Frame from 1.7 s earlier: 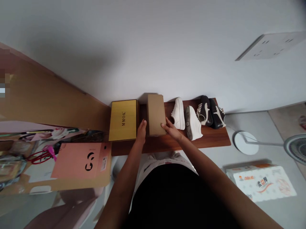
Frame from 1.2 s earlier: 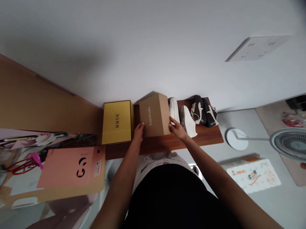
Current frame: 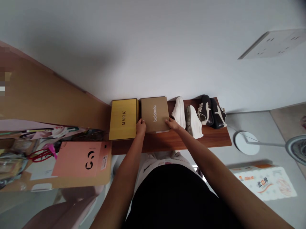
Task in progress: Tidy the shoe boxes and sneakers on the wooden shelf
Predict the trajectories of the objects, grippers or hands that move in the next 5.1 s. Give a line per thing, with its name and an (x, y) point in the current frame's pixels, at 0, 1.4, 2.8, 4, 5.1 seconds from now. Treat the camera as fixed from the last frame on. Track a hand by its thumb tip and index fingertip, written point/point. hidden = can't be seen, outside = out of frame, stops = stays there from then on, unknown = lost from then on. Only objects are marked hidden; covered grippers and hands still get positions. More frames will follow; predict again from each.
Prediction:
white sneaker: (194, 122) (193, 122) hidden (190, 114) (190, 114)
black sneaker with cream stripe: (218, 114) (218, 114) (218, 114) hidden (216, 108)
left hand: (145, 121)/(143, 118) (181, 122)/(174, 119) (181, 119)/(180, 118) (207, 125)/(202, 121) (211, 121)/(210, 119)
right hand: (164, 120)/(164, 119) (195, 136)/(197, 134) unknown

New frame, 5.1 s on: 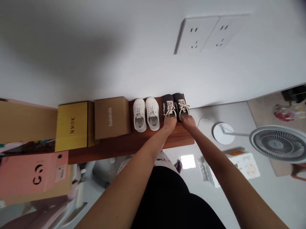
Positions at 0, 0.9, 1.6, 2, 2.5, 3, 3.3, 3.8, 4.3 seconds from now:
yellow MMOK shoe box: (74, 126) (74, 126) (65, 127) (82, 126) (78, 126) stops
left hand: (174, 122)/(174, 120) (77, 151)/(82, 150) (77, 157)/(80, 156) (92, 152)/(100, 147) (97, 157)/(100, 149) (139, 130)/(141, 132) (141, 126)/(141, 127) (137, 126)/(140, 127) (136, 136)/(141, 137)
right hand: (181, 123)/(182, 121) (125, 137)/(124, 140) unknown

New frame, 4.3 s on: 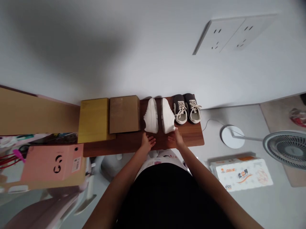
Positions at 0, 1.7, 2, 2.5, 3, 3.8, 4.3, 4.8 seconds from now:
left hand: (146, 134)/(150, 136) (134, 145)/(137, 141) (104, 150)/(108, 146) (87, 153)/(92, 149) (81, 151)/(86, 148) (86, 127)/(83, 121) unknown
right hand: (175, 128)/(172, 130) (172, 138)/(174, 136) (123, 147)/(126, 142) (115, 138)/(118, 126) (114, 139)/(118, 127) (104, 129)/(116, 120) (104, 125)/(113, 123) (94, 132)/(106, 128)

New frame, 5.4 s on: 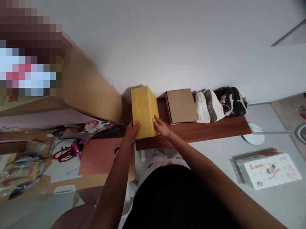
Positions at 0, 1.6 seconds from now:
right hand: (152, 120)/(153, 116) (157, 121)/(159, 119)

